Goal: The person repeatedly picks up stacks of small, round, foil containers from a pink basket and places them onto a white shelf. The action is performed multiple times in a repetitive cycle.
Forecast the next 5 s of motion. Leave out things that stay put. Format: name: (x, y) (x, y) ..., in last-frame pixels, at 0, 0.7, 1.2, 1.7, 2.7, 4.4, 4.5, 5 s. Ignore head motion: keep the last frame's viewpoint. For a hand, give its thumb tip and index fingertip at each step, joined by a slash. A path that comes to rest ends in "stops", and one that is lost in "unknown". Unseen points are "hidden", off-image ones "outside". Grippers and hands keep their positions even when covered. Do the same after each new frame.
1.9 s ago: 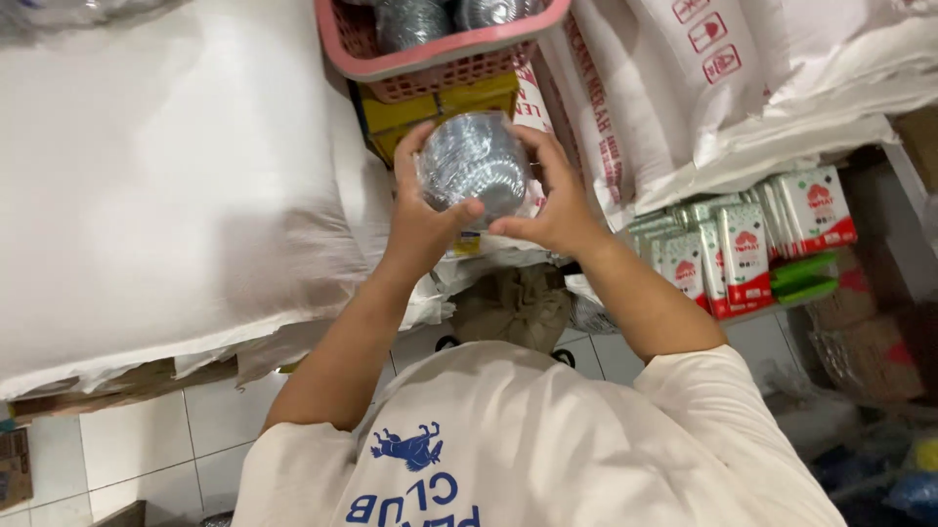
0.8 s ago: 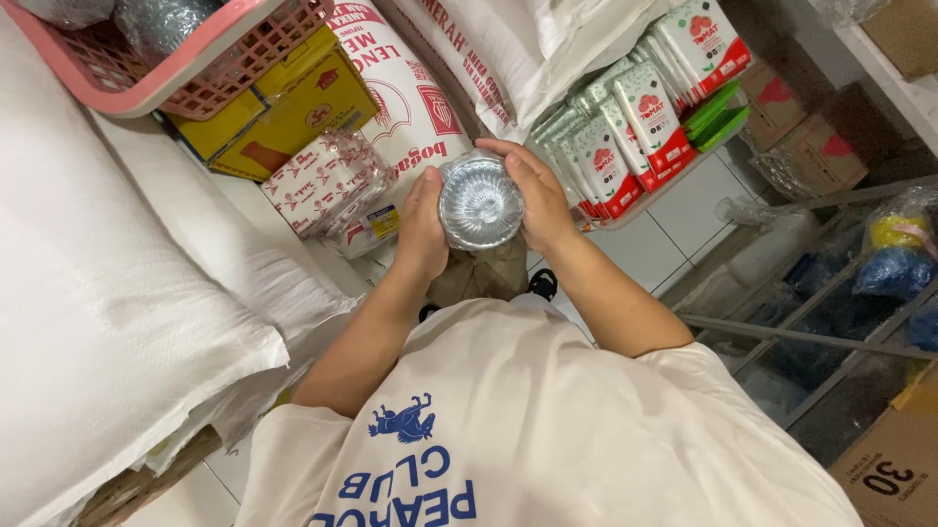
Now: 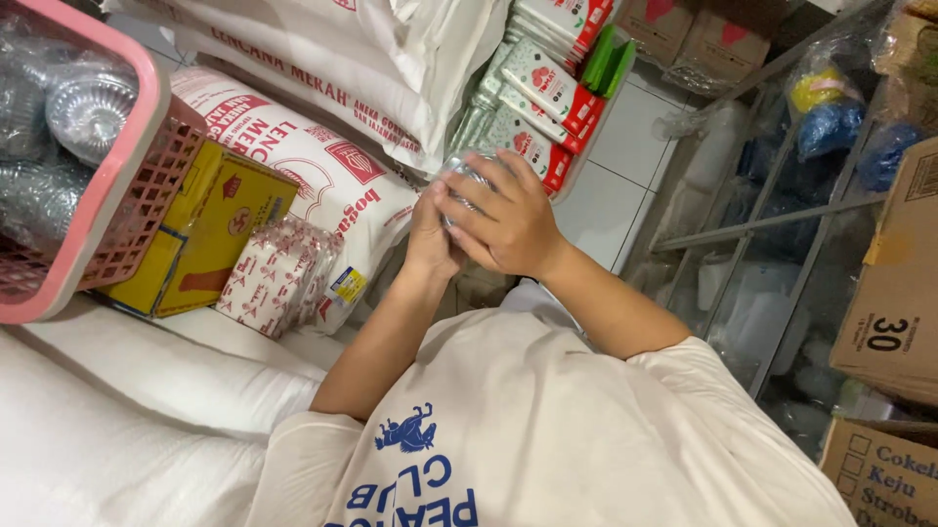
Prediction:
plastic-wrapped stack of round foil cups: (466, 190) (590, 155) (664, 96) (700, 60) outside outside outside outside
left hand: (441, 179)/(471, 166) (558, 130)/(577, 120) (626, 69)/(650, 69) (666, 29)/(689, 33) outside outside outside outside
right hand: (456, 226)/(441, 191) (643, 133)/(636, 94) (715, 52)/(684, 41) (753, 17)/(719, 12) outside outside outside outside

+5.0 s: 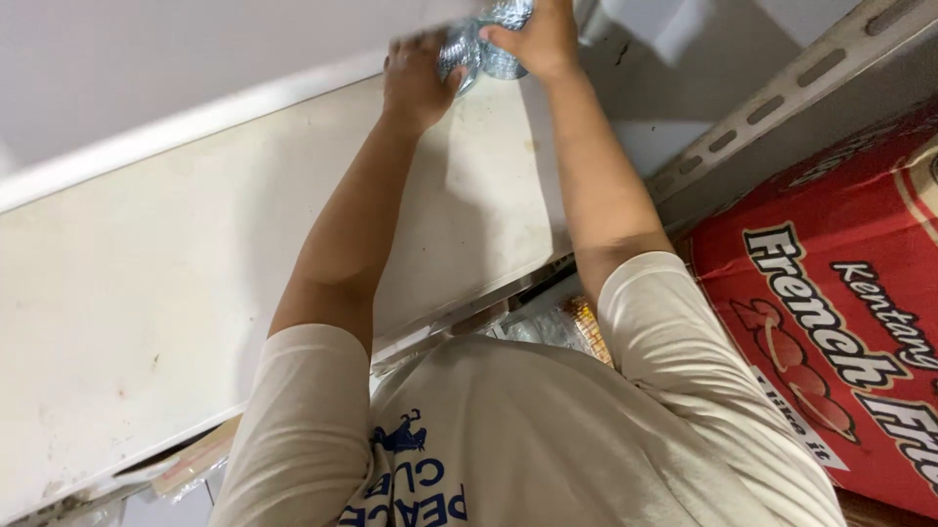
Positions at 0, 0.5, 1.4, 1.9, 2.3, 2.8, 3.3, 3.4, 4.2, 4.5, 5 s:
plastic-wrapped stack of round foil cups: (459, 54) (441, 69) (441, 69) hidden hidden hidden hidden hidden hidden hidden hidden
left hand: (462, 76)/(443, 26) (431, 118)/(398, 67) (301, 514)/(313, 509) outside outside outside outside outside outside outside outside

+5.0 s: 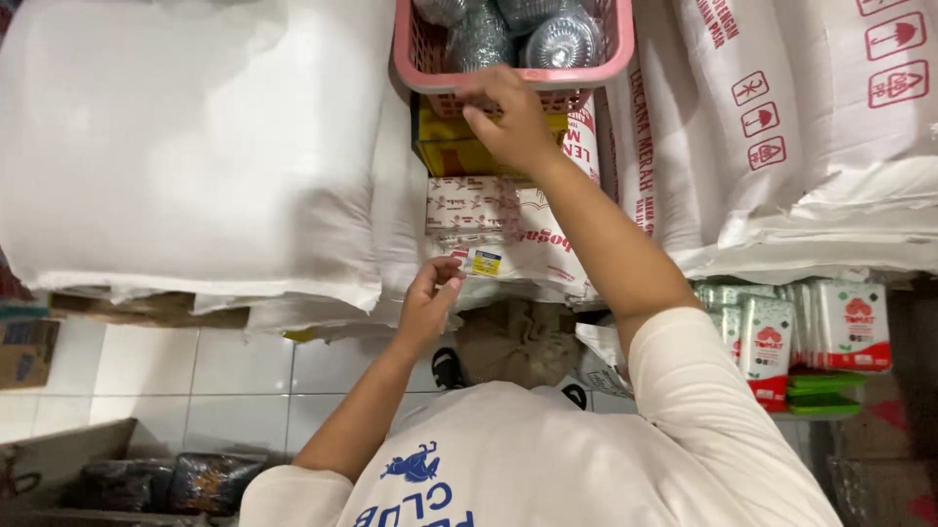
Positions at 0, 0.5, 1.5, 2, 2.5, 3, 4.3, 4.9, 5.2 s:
plastic-wrapped stack of round foil cups: (441, 9) (474, 101) (539, 279) (562, 302) (574, 319) (627, 327) (834, 455) (903, 458) outside
left hand: (457, 280)/(458, 263) (428, 284)/(438, 278) (495, 260)/(518, 244) (529, 262)/(559, 266) (555, 282)/(570, 290) (597, 285)/(621, 297) (793, 400)/(802, 417) (860, 401)/(868, 419) (917, 389)/(918, 408)

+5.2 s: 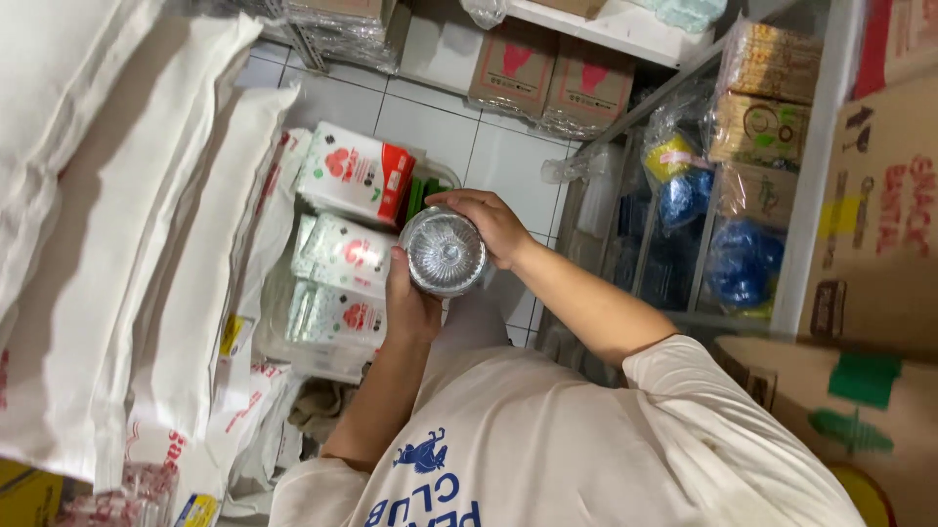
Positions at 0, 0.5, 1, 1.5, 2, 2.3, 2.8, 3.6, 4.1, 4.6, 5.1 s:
plastic-wrapped stack of round foil cups: (444, 252) (442, 125) (505, 2) outside outside outside hidden hidden outside outside hidden
left hand: (389, 247)/(423, 226) (392, 83)/(426, 83) outside outside outside outside outside outside outside outside outside
right hand: (454, 200)/(431, 202) (467, 38)/(438, 45) outside outside outside outside outside outside outside outside outside

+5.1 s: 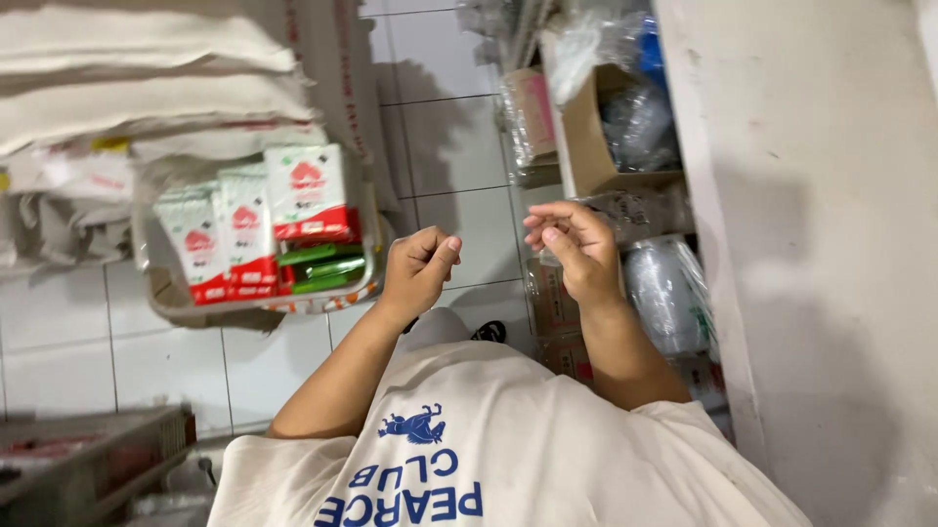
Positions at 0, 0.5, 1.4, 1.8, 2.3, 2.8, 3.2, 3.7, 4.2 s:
left hand: (456, 240)/(451, 264) (267, 261)/(270, 295) (124, 277)/(154, 292) (32, 265)/(58, 268) outside outside outside outside outside
right hand: (549, 230)/(536, 212) (350, 235)/(332, 221) (192, 228)/(179, 230) (97, 246)/(82, 246) outside outside outside outside outside

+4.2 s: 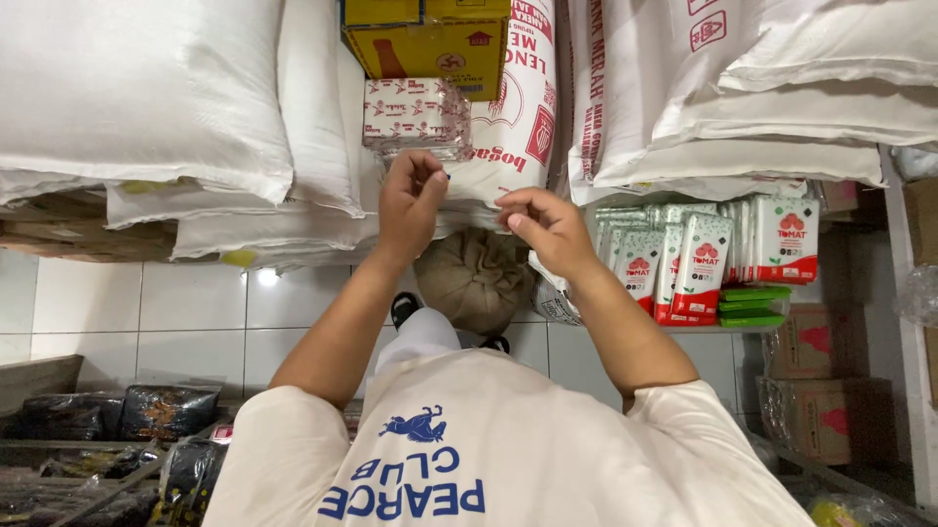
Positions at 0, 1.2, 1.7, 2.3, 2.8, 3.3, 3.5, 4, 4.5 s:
plastic-wrapped stack of round foil cups: hidden outside (608, 46) (625, 272) (644, 302) (605, 314) (592, 342) (660, 399) (694, 409)
left hand: (442, 177)/(437, 172) outside outside (620, 224)/(630, 242) (635, 258)/(642, 279) (613, 275)/(619, 297) (615, 296)/(616, 319) (678, 353)/(677, 379) (713, 364)/(710, 392)
right hand: (513, 221)/(501, 207) outside (686, 26)/outside (677, 265)/(663, 248) (629, 329)/(643, 302) (581, 327)/(619, 307) (644, 370)/(641, 337) (712, 427)/(703, 398) (751, 433)/(736, 406)

